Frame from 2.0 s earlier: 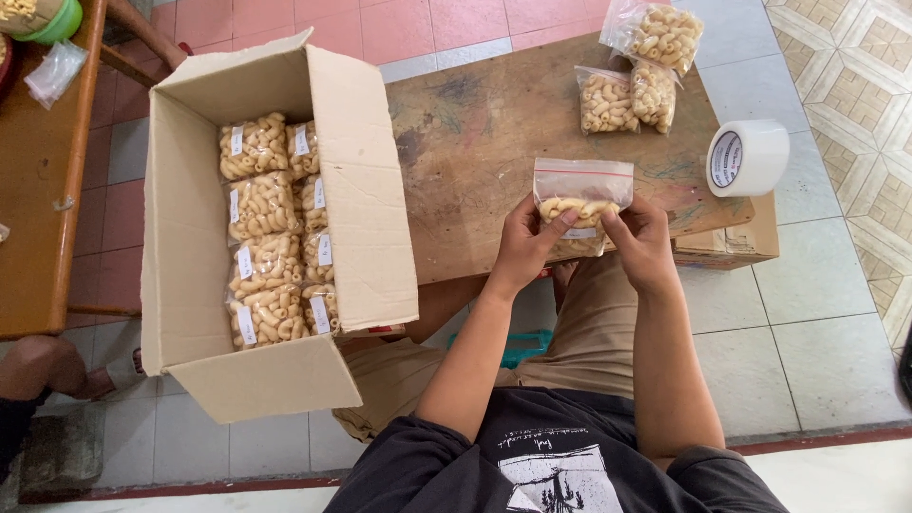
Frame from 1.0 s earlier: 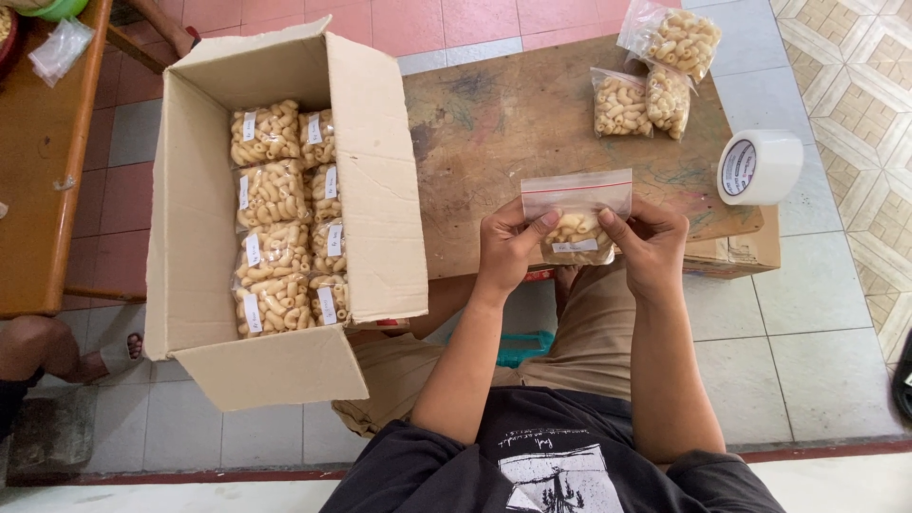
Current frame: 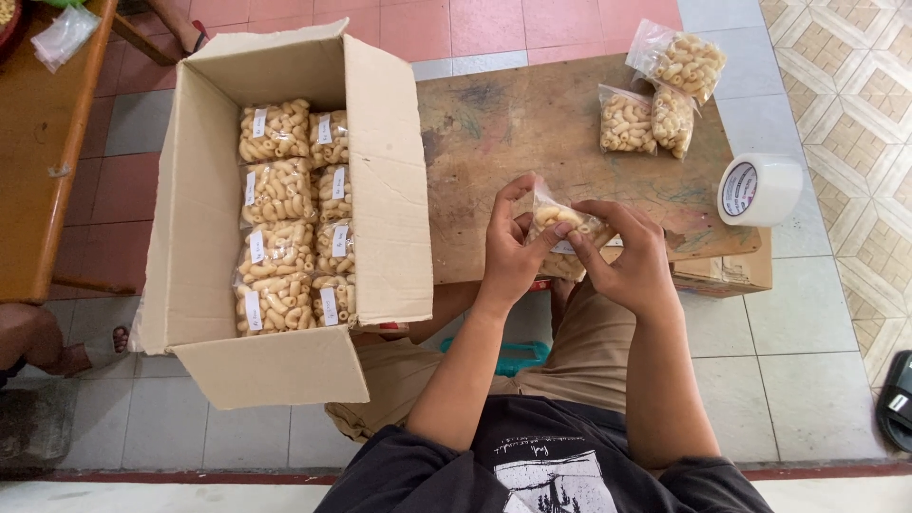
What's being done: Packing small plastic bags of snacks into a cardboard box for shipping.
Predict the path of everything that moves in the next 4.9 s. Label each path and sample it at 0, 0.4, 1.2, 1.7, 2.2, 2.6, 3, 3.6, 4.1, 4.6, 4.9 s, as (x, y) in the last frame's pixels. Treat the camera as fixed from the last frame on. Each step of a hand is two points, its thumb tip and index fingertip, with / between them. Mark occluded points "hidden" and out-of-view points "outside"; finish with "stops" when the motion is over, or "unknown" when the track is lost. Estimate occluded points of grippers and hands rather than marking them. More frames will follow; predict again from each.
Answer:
small clear zip bag of macaroni snacks: (570, 231) (566, 233) (564, 224) (565, 222) (569, 227) (565, 228) (533, 208) (315, 215) (353, 292) (361, 266) (367, 268)
left hand: (567, 226)/(533, 178) (552, 221)/(525, 207) (561, 233)/(533, 190) (555, 224)/(536, 200) (556, 227)/(540, 203) (559, 232)/(532, 200) (520, 241)/(478, 205) (121, 312)/(113, 279) (266, 306)/(262, 263) (270, 306)/(276, 279) (293, 303)/(301, 309)
right hand: (571, 233)/(573, 208) (560, 253)/(594, 194) (579, 217)/(584, 193) (587, 213)/(594, 188) (607, 208)/(598, 197) (597, 215)/(590, 193) (559, 206)/(557, 185) (264, 207)/(271, 185) (307, 281)/(321, 279) (322, 279)/(328, 274) (334, 275)/(344, 269)

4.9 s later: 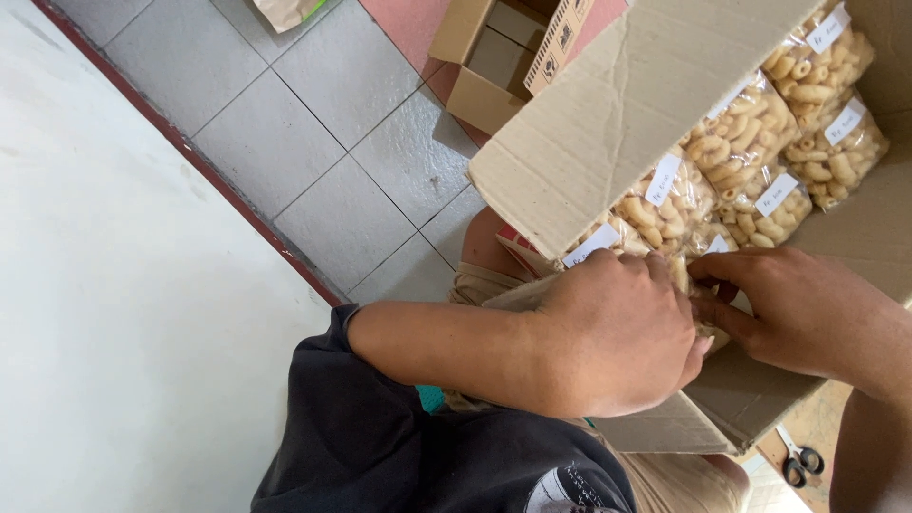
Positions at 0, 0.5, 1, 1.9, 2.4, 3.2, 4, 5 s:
small clear zip bag of macaroni snacks: (694, 306) (699, 314) (695, 318) (669, 321) (666, 305) stops
small clear zip bag of macaroni snacks: outside outside outside outside outside outside outside (871, 378)
left hand: (704, 345)/(660, 322) (709, 343)/(659, 313) (707, 341)/(641, 331) (772, 361)/(680, 327) outside outside (890, 407)/(895, 371) (866, 400)/(871, 385)
right hand: (696, 304)/(700, 301) (690, 309)/(710, 308) (696, 312)/(699, 281) (723, 330)/(707, 277) outside (900, 414)/outside (895, 391)/outside (906, 437)/(910, 443)

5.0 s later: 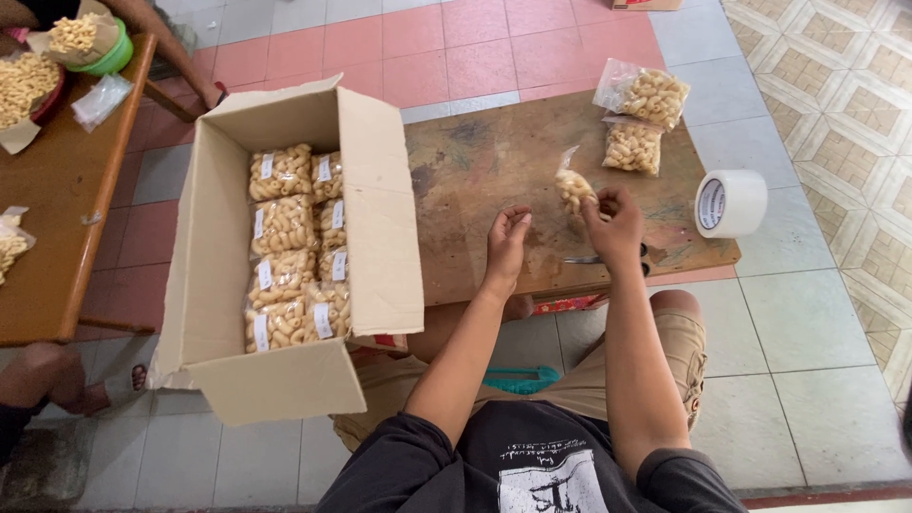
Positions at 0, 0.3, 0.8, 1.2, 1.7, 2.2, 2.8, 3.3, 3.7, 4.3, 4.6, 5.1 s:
small clear zip bag of macaroni snacks: (576, 187) (535, 233) (535, 245) (535, 251) (532, 249) (526, 258) (518, 256) (530, 255) (529, 255) (532, 254) (538, 259) (515, 246)
left hand: (526, 217)/(525, 207) (517, 224)/(526, 219) (521, 240)/(518, 242) (518, 238)/(513, 240) (540, 257)/(528, 233) (536, 261)/(491, 206) (523, 257)/(485, 224) (528, 264)/(503, 230) (532, 264)/(507, 230) (530, 252)/(513, 226) (541, 260)/(525, 238) (508, 247)/(488, 227)
right hand: (587, 199)/(598, 197) (551, 238)/(552, 223) (538, 233)/(544, 245) (541, 235)/(543, 236) (558, 221)/(566, 195) (525, 247)/(523, 228) (521, 270)/(530, 225) (536, 253)/(555, 216) (561, 219)/(545, 224) (557, 220)/(550, 228) (585, 217)/(574, 249) (531, 244)/(550, 198)

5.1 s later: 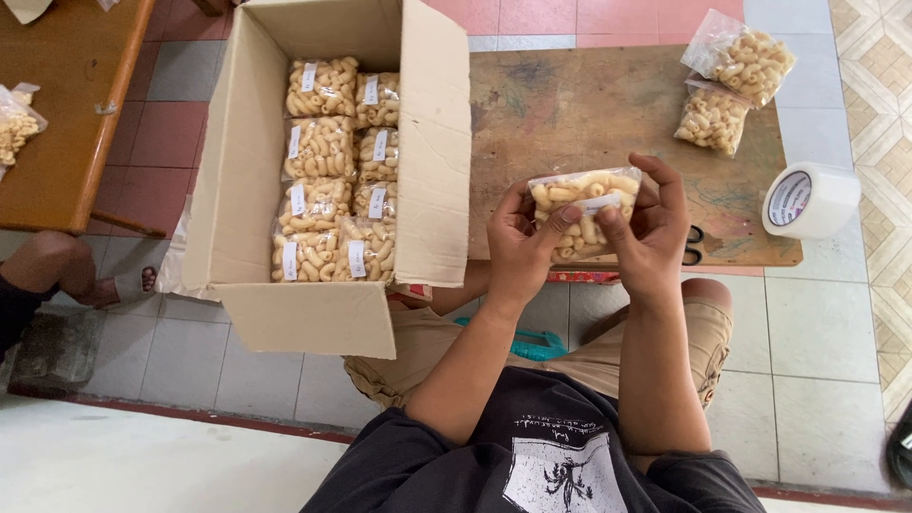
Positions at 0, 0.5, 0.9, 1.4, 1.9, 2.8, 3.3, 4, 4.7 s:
small clear zip bag of macaroni snacks: (584, 209) (539, 172) (369, 116) (372, 192) (372, 191) (368, 198) (374, 190) stops
small clear zip bag of macaroni snacks: (711, 118) (711, 118) (711, 118) (711, 118) (711, 118) (711, 118) (711, 118) (716, 109) (614, 189)
left hand: (582, 209)/(560, 183) (503, 220)/(503, 177) (259, 237)/(275, 208) (328, 224)/(316, 182) (348, 253)/(355, 214) (356, 236)/(340, 201) (511, 200)/(497, 125) (653, 236)/(665, 203) (600, 180)/(620, 175)
right hand: (607, 211)/(637, 161) (551, 156)/(578, 113) (344, 96)/(352, 51) (338, 189)/(344, 158) (365, 195)/(354, 160) (345, 194)/(333, 172) (491, 146)/(493, 134) (669, 144)/(713, 96) (651, 200)/(648, 183)

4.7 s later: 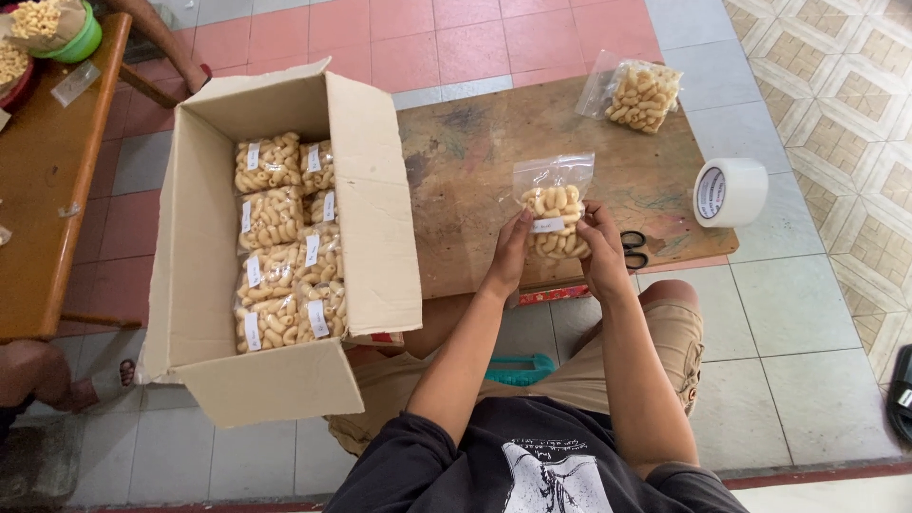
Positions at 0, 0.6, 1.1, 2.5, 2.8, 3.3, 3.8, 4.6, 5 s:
small clear zip bag of macaroni snacks: (554, 214) (549, 240) (544, 248) (537, 267) (538, 261) (545, 245) (564, 246) (409, 246) (312, 222)
left hand: (530, 211)/(551, 203) (552, 248)/(545, 240) (527, 241)/(528, 245) (514, 236)/(510, 236) (514, 239)/(506, 239) (541, 258)/(511, 225) (550, 260)/(525, 226) (377, 321)/(350, 274) (221, 298)/(186, 252)
right hand: (580, 221)/(575, 206) (556, 232)/(560, 230) (556, 236)/(556, 236) (526, 288)/(537, 234) (534, 277)/(555, 229) (561, 239)/(576, 208) (597, 227)/(590, 224) (416, 244)/(412, 186) (294, 212)/(284, 182)

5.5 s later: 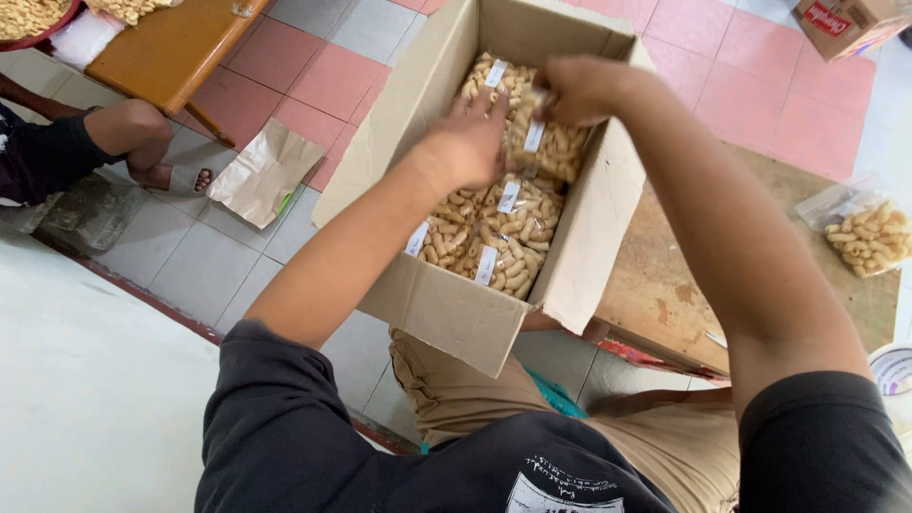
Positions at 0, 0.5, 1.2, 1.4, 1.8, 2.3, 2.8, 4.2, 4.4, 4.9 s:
small clear zip bag of macaroni snacks: (549, 138) (548, 156) (553, 160) (552, 160) (557, 154) stops
small clear zip bag of macaroni snacks: (865, 234) (865, 234) (865, 234) (865, 234) (865, 234) (865, 234) (864, 217) (712, 319) stops
left hand: (507, 176)/(507, 92) (535, 217)/(531, 151) (535, 220)/(537, 152) (538, 216)/(540, 150) (580, 137)/(572, 88) (851, 201)/(895, 136) (876, 279)/(864, 250) (775, 320)/(782, 323) (752, 332)/(752, 317) (778, 328)/(774, 325)
right hand: (533, 119)/(537, 90) (541, 145)/(533, 120) (532, 134)/(541, 118) (533, 123)/(538, 114) (595, 46)/(600, 57) outside (887, 251)/outside (763, 330)/(768, 324) (771, 324)/(773, 322) (788, 334)/(816, 315)

